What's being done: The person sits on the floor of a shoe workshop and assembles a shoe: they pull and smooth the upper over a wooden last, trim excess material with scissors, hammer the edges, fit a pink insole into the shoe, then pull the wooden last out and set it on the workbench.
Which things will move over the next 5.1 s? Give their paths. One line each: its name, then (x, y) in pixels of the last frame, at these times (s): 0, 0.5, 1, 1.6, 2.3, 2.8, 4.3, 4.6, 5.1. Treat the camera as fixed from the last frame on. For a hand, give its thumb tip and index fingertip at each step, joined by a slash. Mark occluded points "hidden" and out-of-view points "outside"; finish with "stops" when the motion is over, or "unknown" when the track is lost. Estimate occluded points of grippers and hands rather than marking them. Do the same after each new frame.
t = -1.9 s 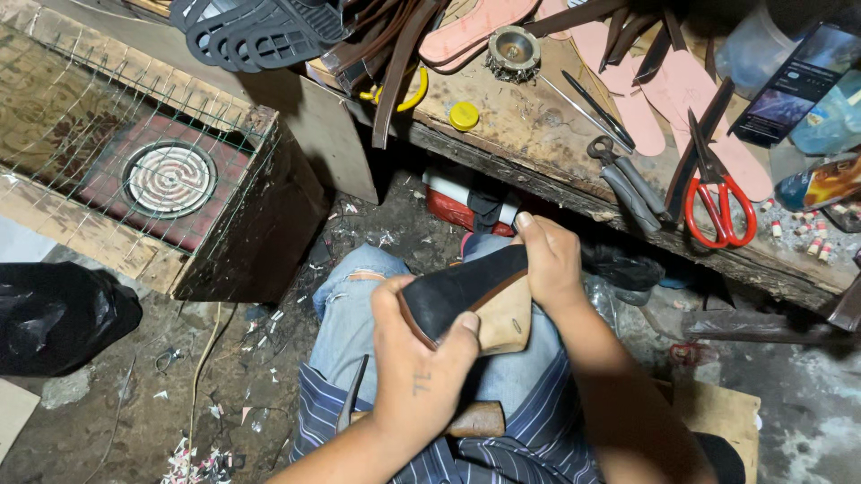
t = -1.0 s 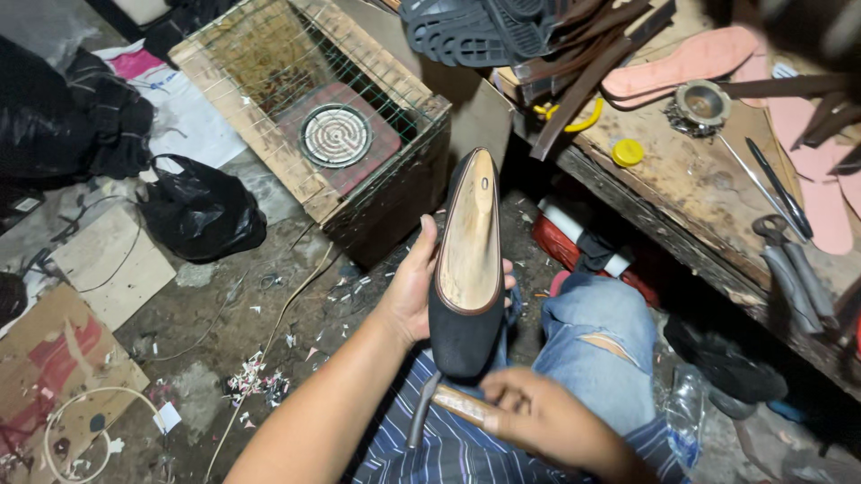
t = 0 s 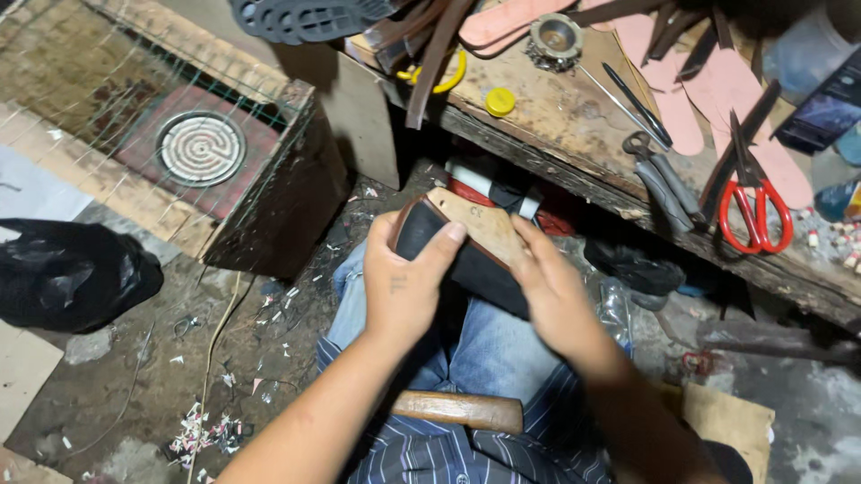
black shoe on a wooden last: (464, 253) (484, 246) (462, 318) (461, 285) (368, 276) (323, 257) (367, 253) (367, 253) (373, 248)
wooden-handled hammer: (447, 409) (447, 409) (421, 401) (613, 236) (720, 155) (713, 162) stops
gray-handled pincers: (659, 181) (659, 181) (659, 181) (659, 181) (659, 181) (675, 156) (471, 264) (444, 252) (444, 253)
left hand: (454, 230)/(425, 217) (492, 236)/(458, 212) (428, 318)/(434, 299) (432, 334)/(455, 251) (369, 320)/(380, 264) (310, 249)/(310, 217) (339, 185)/(372, 168) (308, 172)/(376, 171) (344, 196)/(377, 184)
right hand: (518, 264)/(520, 223) (546, 216)/(527, 232) (454, 405)/(459, 384) (615, 276)/(630, 261) (704, 182)/(733, 170) (647, 193)/(684, 152) (487, 308)/(477, 281) (458, 286)/(456, 272) (457, 293)/(465, 301)

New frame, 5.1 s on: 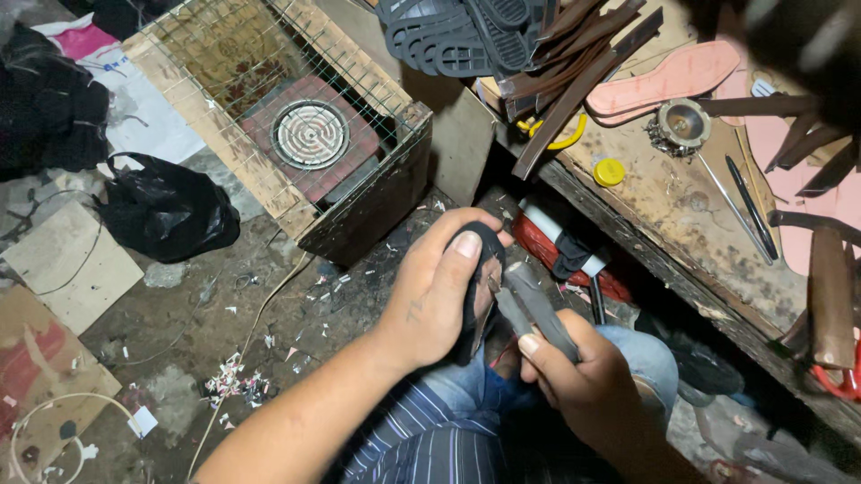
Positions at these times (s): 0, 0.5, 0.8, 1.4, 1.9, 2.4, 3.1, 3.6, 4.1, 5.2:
black shoe on a wooden last: (476, 289) (455, 281) (474, 289) (468, 289) (412, 281) (463, 326) (389, 285) (393, 288) (428, 349) (435, 342)
gray-handled pincers: (531, 307) (487, 290) (570, 276) (649, 249) (734, 218) (737, 227) stops
brown-edged leather strap: hidden hidden hidden hidden hidden hidden hidden outside (701, 373) (435, 305)
left hand: (468, 238)/(493, 229) (422, 204)/(465, 210) (451, 218)/(484, 216) (456, 222)/(477, 209) (397, 236)/(399, 210) (396, 226)/(437, 216) (402, 257)/(404, 249) (412, 260)/(406, 249) (463, 309)/(461, 264) (377, 268)/(388, 277)
right hand: (528, 343)/(532, 353) (479, 320)/(481, 326) (507, 302)/(520, 282) (611, 250)/(636, 248) (724, 238)/(770, 221) (498, 366)/(482, 313) outside outside (677, 422)/(677, 415) (520, 344)/(503, 363)

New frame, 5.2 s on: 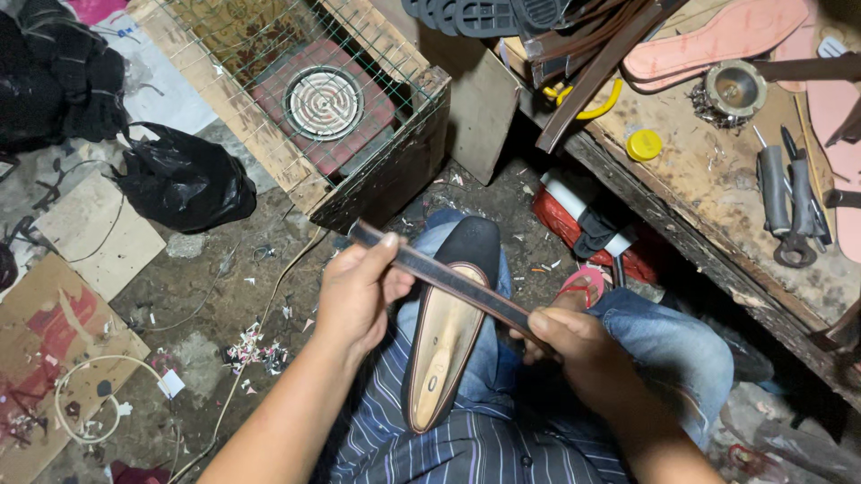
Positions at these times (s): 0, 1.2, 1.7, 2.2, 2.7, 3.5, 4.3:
black shoe on a wooden last: (451, 320) (514, 326) (587, 380) (555, 312) (543, 311) (540, 313) (550, 312)
brown-edged leather strap: (451, 282) (506, 349) (559, 398) (547, 277) (525, 286) (535, 293) (535, 296)
left hand: (390, 243)/(402, 253) (459, 325)/(490, 326) (513, 378)/(549, 328) (527, 344)/(542, 264) (524, 350)/(525, 276) (525, 347)/(531, 287) (529, 346)/(525, 318)
right hand: (539, 325)/(520, 344) (550, 371)/(534, 362) (600, 344)/(595, 310) (581, 296)/(579, 272) (541, 290)/(536, 276) (561, 304)/(546, 290) (555, 319)/(541, 305)

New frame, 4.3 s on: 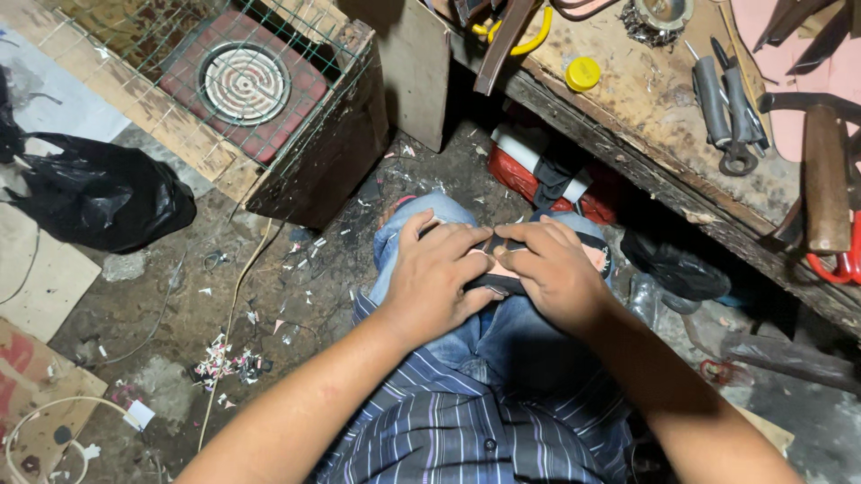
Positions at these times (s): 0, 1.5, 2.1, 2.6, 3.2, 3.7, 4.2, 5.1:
black shoe on a wooden last: (509, 262) (517, 267) (515, 268) (528, 262) (524, 259) (526, 261) (515, 260) (513, 258)
wooden-handled hammer: (826, 172) (826, 172) (826, 172) outside (558, 315) (548, 294) (620, 301) (785, 240)
left hand: (493, 300)/(484, 272) (482, 295)/(479, 259) (486, 282)/(482, 272) (487, 267)/(478, 260) (481, 271)/(483, 253) (492, 299)/(479, 231) (491, 292)/(476, 226) (462, 294)/(449, 220)
right hand: (516, 269)/(500, 257) (499, 298)/(499, 274) (573, 252)/(579, 243) (809, 206)/(852, 183) (562, 346)/(568, 310) (563, 341)/(573, 291) (606, 333)/(636, 273) (745, 277)/(801, 232)

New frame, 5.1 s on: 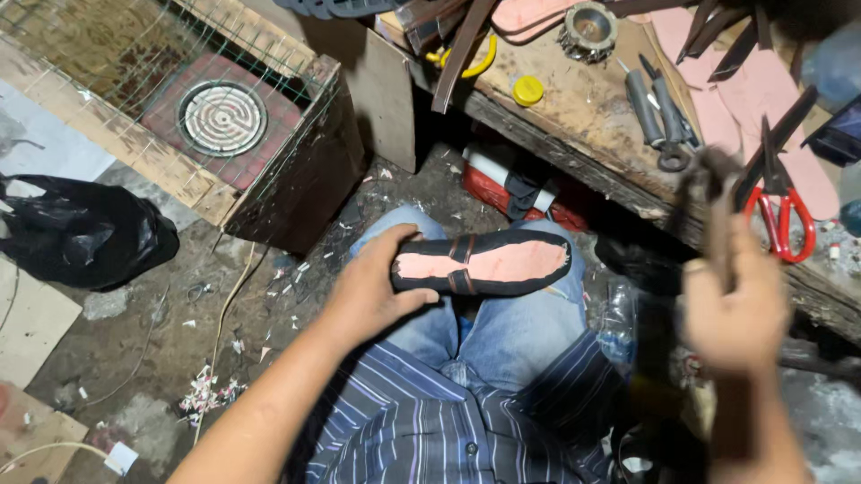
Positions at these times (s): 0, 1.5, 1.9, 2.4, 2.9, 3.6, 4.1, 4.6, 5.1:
black shoe on a wooden last: (480, 263) (455, 232) (467, 239) (442, 269) (464, 246) (485, 234) outside hidden hidden
wooden-handled hammer: (720, 229) (771, 191) stops
brown-edged leather strap: (460, 265) (464, 251) (484, 261) (451, 272) (444, 233) (506, 233) outside hidden hidden
left hand: (435, 301)/(418, 232) (418, 223)/(471, 206) (472, 271)/(446, 183) (372, 198)/(386, 180) (388, 233)/(418, 220) (419, 276)/(425, 226) outside unknown
right hand: (691, 266)/(734, 221) (487, 367)/(510, 276) (483, 356)/(532, 275) (501, 364)/(513, 288) (492, 332)/(514, 263) (581, 195)/(559, 185) (572, 242)/(592, 212) (528, 245)/(542, 225) (545, 254)/(551, 239)

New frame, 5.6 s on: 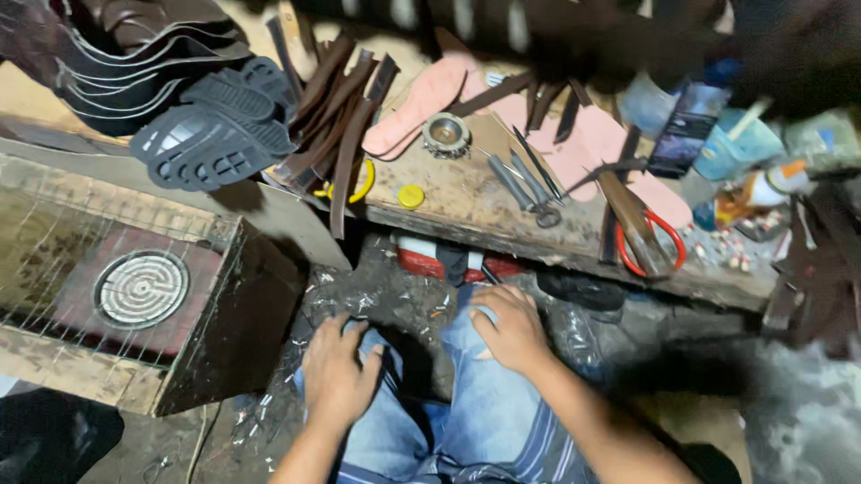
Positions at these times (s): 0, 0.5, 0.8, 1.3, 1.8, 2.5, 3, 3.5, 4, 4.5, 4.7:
bare wooden shoe last: (293, 38) (293, 38) (293, 38) (293, 38) (293, 38) (293, 38) (279, 24) (270, 22) (269, 33) (268, 25) (233, 19)
left hand: (380, 348)/(363, 323) (359, 334)/(345, 317) (348, 337)/(334, 325) (334, 339)/(320, 323) (342, 324)/(324, 310) (301, 132)/(296, 129) (309, 46)/(282, 49) outside/(233, 10) (245, 35)/(208, 24) (256, 22)/(222, 13) outside/(190, 11)
right hand: (473, 317)/(474, 307) (458, 324)/(462, 311) (495, 300)/(493, 293) (629, 442)/(666, 423) (672, 481)/(700, 483) (471, 314)/(479, 291) (471, 337)/(476, 317) (465, 335)/(472, 317) (453, 316)/(464, 298) (455, 317)/(463, 299) (459, 319)/(463, 298)

